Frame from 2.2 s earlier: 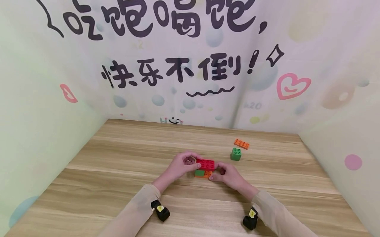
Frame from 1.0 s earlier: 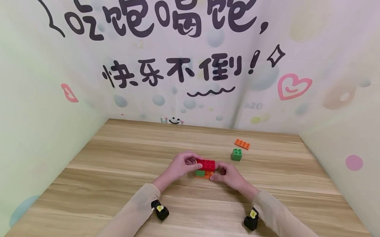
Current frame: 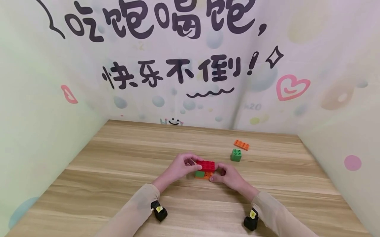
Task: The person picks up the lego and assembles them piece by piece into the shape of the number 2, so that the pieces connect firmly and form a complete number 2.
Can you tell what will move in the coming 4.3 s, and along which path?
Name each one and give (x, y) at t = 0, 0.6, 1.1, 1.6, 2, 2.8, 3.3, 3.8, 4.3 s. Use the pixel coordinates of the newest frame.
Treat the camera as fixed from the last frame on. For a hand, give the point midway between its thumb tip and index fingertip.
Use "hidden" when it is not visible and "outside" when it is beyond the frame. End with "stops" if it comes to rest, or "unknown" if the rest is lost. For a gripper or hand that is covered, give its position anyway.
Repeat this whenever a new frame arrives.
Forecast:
right hand: (209, 175) (209, 175) (209, 175) (209, 175) (209, 175) (221, 164) (228, 152) (234, 147) (234, 149)

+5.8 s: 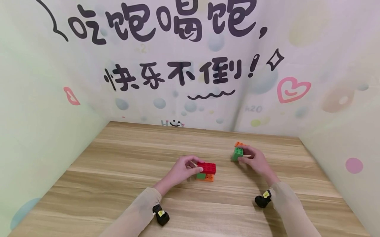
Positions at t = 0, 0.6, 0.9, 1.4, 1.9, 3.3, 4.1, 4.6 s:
green square lego brick: (238, 155) (237, 149) (234, 148) (226, 146) (220, 148) (215, 154) (214, 158) (213, 160)
right hand: (237, 152) (235, 147) (233, 146) (226, 145) (219, 147) (214, 153) (212, 157) (212, 159)

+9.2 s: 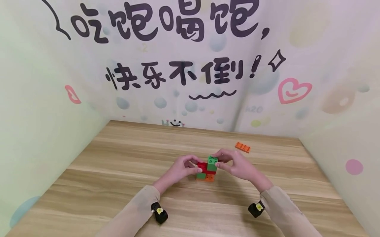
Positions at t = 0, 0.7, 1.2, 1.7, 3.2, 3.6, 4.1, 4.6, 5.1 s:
right hand: (212, 162) (212, 161) (212, 161) (217, 154) (238, 138) (238, 140) (240, 144) (240, 147) (240, 148)

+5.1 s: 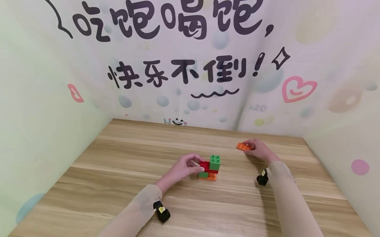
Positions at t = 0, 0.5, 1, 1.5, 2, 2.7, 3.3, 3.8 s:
flat orange lego plate: (245, 147) (244, 148) (242, 144) (239, 140) (233, 138) (220, 144) (214, 151) (213, 153)
right hand: (242, 148) (242, 148) (240, 145) (237, 141) (232, 140) (220, 146) (214, 153) (213, 155)

